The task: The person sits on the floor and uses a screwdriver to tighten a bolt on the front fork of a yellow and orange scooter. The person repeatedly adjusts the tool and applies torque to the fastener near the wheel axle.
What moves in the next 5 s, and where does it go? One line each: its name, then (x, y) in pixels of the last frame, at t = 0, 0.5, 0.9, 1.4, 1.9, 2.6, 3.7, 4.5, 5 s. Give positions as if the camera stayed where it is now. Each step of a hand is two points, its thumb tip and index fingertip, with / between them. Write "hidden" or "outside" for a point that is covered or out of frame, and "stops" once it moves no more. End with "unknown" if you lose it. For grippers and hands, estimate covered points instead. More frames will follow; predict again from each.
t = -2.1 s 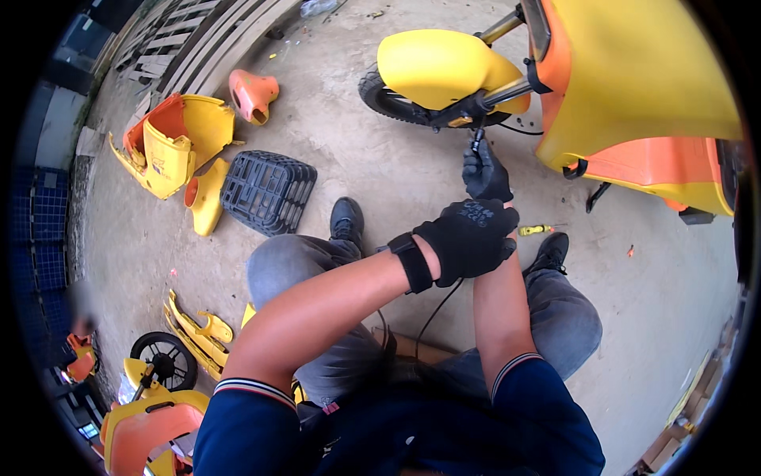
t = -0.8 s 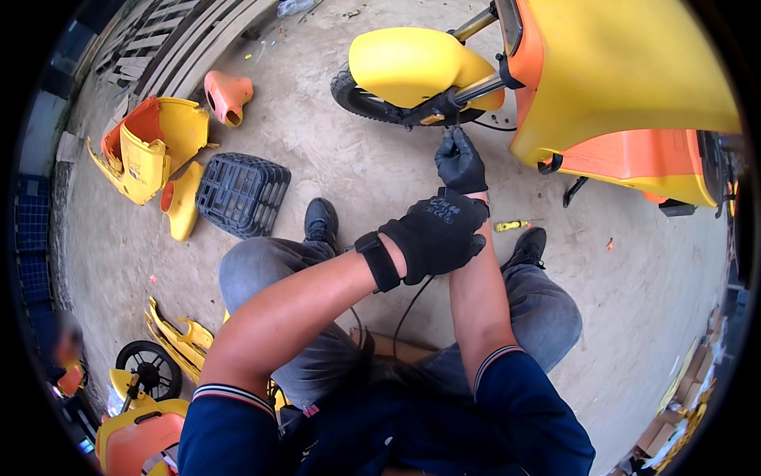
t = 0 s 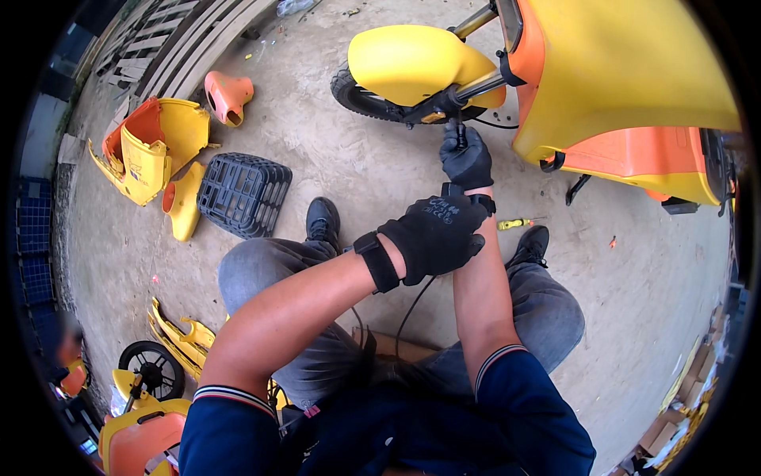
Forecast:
small metal screwdriver with black socket grip: (460, 133) (460, 133) (457, 133) (456, 135) (455, 135) (458, 134) hidden (445, 122) (445, 119)
left hand: (477, 243)/(473, 223) (476, 243)/(472, 223) (475, 243)/(471, 223) (474, 244)/(472, 223) (473, 243)/(470, 224) (473, 243)/(470, 224) (437, 135)/(434, 115) (450, 197)/(445, 188) (442, 210)/(443, 202)
right hand: (465, 127)/(458, 123) (464, 128)/(458, 124) (464, 127)/(459, 125) (464, 126)/(461, 125) (465, 126)/(460, 124) (466, 130)/(459, 125) (455, 138)/(439, 132) (458, 131)/(445, 122) (457, 129)/(445, 118)

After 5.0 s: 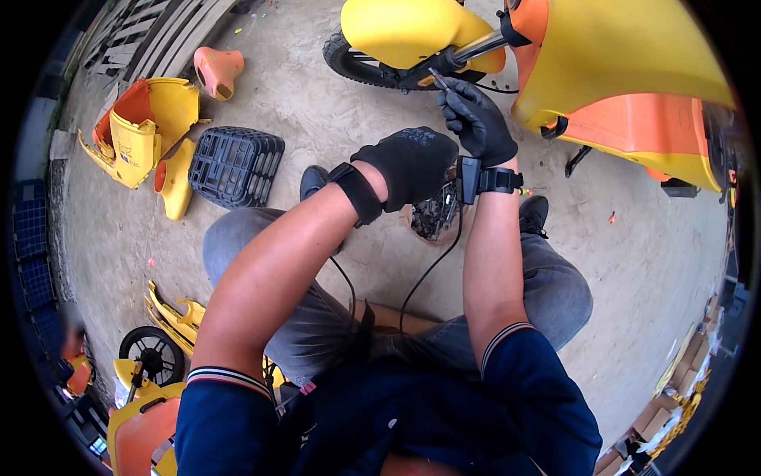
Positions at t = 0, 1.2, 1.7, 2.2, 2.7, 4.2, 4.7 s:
small metal screwdriver with black socket grip: (441, 82) (424, 77) stops
left hand: (440, 173)/(440, 166) (438, 172)/(440, 159) (434, 172)/(439, 158) (437, 169)/(438, 155) (437, 167)/(436, 155) (443, 164)/(445, 143) (439, 160)/(444, 139)
right hand: (454, 91)/(441, 81) (428, 81)/(420, 78) (432, 78)/(420, 79) (427, 75)/(413, 79) (424, 73)/(419, 76) (437, 79)/(418, 82) (440, 75)/(424, 81)

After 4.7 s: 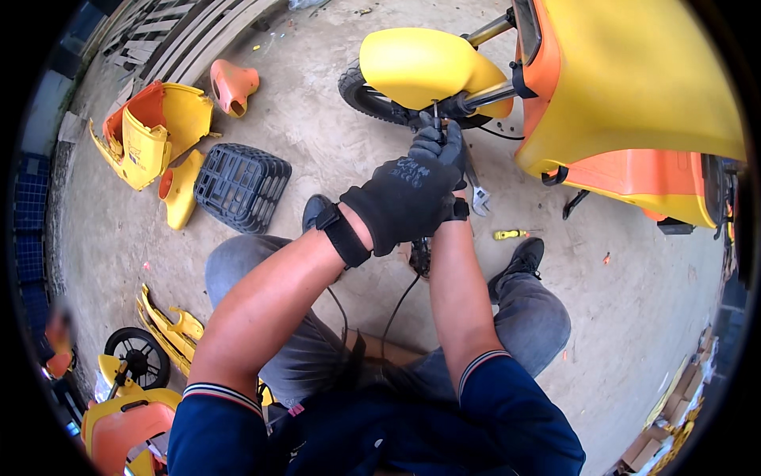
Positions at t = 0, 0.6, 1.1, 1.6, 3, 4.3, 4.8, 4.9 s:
left hand: (444, 204)/(450, 184) (426, 181)/(420, 167) (425, 186)/(421, 172) (429, 189)/(424, 172) stops
right hand: (450, 117)/(435, 122) (439, 123)/(424, 119) (423, 130)/(413, 125) (423, 138)/(413, 131) (423, 136)/(418, 133) (431, 140)/(422, 131) (438, 137)/(425, 132) (438, 136)/(424, 129)

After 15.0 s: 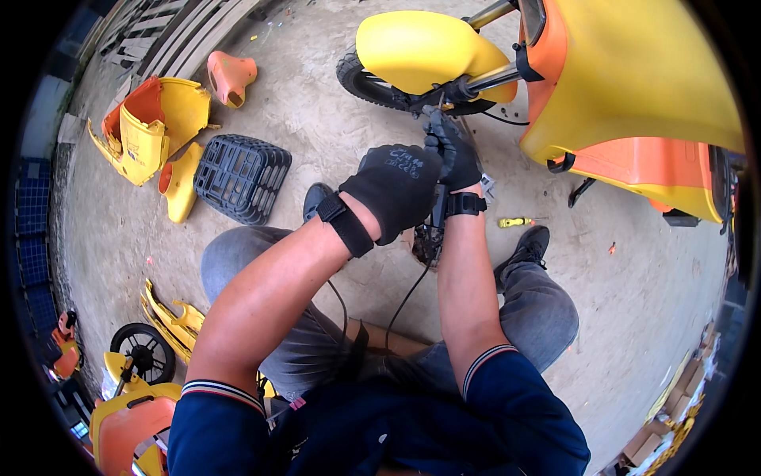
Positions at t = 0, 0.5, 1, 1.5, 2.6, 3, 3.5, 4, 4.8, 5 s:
small metal screwdriver with black socket grip: (438, 106) (436, 116) (435, 109) (430, 109) (441, 103) (427, 99) (429, 106) (439, 111) (433, 104) (417, 97)
left hand: (429, 192)/(428, 166) (429, 193)/(429, 169) (426, 191)/(429, 165) (427, 182)/(422, 159) (447, 135)/(440, 136) (444, 131)/(440, 132) (432, 119)/(434, 119) (434, 127)/(434, 124) (427, 128)/(427, 127) (412, 115)/(414, 116)
right hand: (436, 119)/(427, 112) (446, 115)/(423, 115) (443, 110)/(422, 111) (436, 120)/(424, 116) (448, 114)/(444, 118) (463, 159)/(464, 150) (440, 195)/(447, 172) (433, 186)/(440, 169) (418, 187)/(425, 169) (420, 187)/(422, 174)

